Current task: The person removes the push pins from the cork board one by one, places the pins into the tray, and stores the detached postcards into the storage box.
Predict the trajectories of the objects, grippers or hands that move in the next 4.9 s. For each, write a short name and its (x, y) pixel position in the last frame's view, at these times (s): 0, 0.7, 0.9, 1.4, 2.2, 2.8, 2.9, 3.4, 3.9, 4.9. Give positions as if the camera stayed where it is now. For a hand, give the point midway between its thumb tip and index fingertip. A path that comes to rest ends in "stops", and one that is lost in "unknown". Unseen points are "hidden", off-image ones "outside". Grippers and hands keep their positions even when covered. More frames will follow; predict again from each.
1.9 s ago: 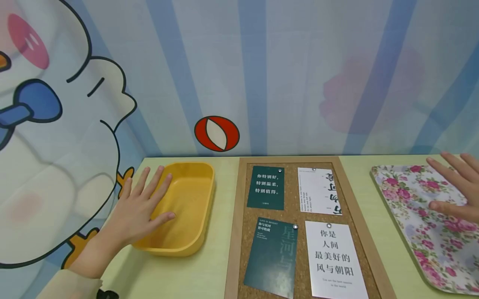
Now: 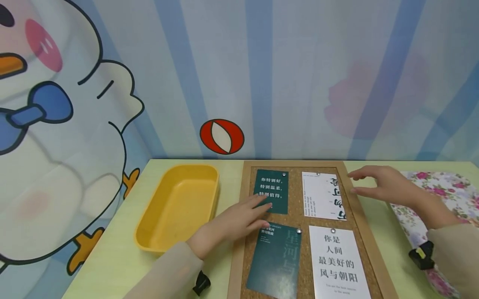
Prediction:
left hand: (268, 209) (276, 202) stops
right hand: (340, 182) (315, 180) (309, 178) (296, 174) (282, 173) stops

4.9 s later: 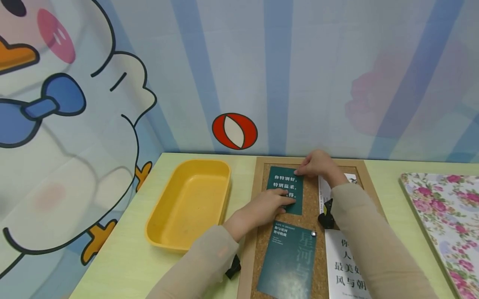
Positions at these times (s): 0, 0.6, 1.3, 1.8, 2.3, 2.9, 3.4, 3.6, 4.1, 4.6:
silver push pin: hidden hidden (299, 173) hidden hidden hidden (299, 172) (299, 172) (300, 168) (302, 162)
right hand: (295, 172) (296, 169) (295, 173) (294, 173) (293, 172) (294, 169) (294, 171) (294, 171) (293, 168) (296, 162)

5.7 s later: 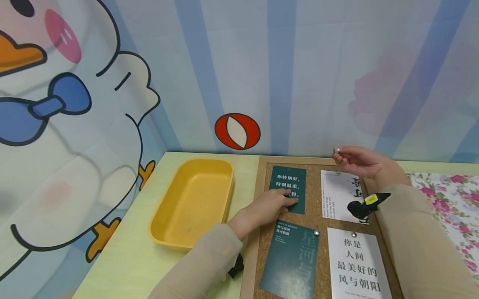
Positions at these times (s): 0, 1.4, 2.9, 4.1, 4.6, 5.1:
silver push pin: (337, 150) (406, 168) hidden hidden hidden hidden
right hand: (328, 150) (392, 168) unknown

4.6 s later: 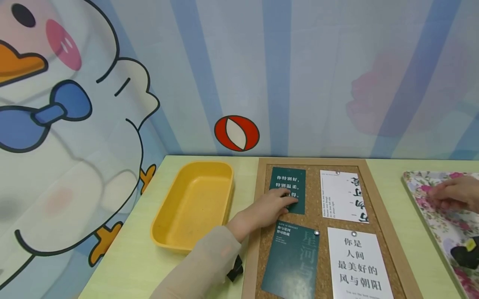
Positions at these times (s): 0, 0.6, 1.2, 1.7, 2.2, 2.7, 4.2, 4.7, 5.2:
left hand: (289, 201) (289, 201) (272, 194) (217, 191) (187, 190) (174, 190) (174, 195) stops

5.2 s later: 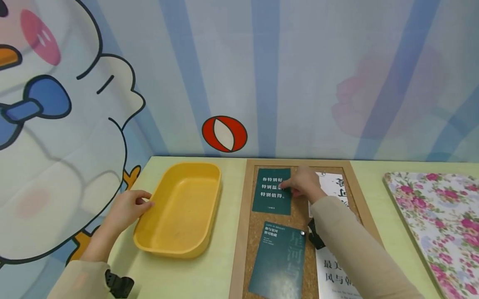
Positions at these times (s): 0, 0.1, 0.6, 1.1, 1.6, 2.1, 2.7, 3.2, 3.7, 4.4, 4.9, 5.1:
dark green postcard with three lines of white text: (272, 191) (272, 191) (273, 190) (275, 187) (276, 186) (275, 185) (274, 183) (274, 181) (272, 180) (261, 181) (254, 180) (250, 181)
right hand: (282, 185) (282, 183) (283, 178) (288, 177) (286, 178) (285, 178) (284, 176) (283, 175) (281, 173) (271, 173) (266, 172) (262, 173)

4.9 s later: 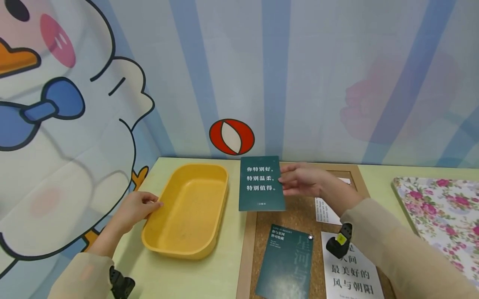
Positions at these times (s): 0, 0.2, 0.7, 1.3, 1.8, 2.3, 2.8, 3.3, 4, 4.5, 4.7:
dark green postcard with three lines of white text: (261, 183) (257, 184) (247, 186) (234, 188) (225, 188) (219, 189) (211, 190) (203, 190) (192, 196) (192, 205) (190, 211)
right hand: (273, 175) (269, 175) (261, 176) (250, 177) (242, 178) (236, 179) (229, 179) (221, 179) (207, 183) (202, 189) (203, 192)

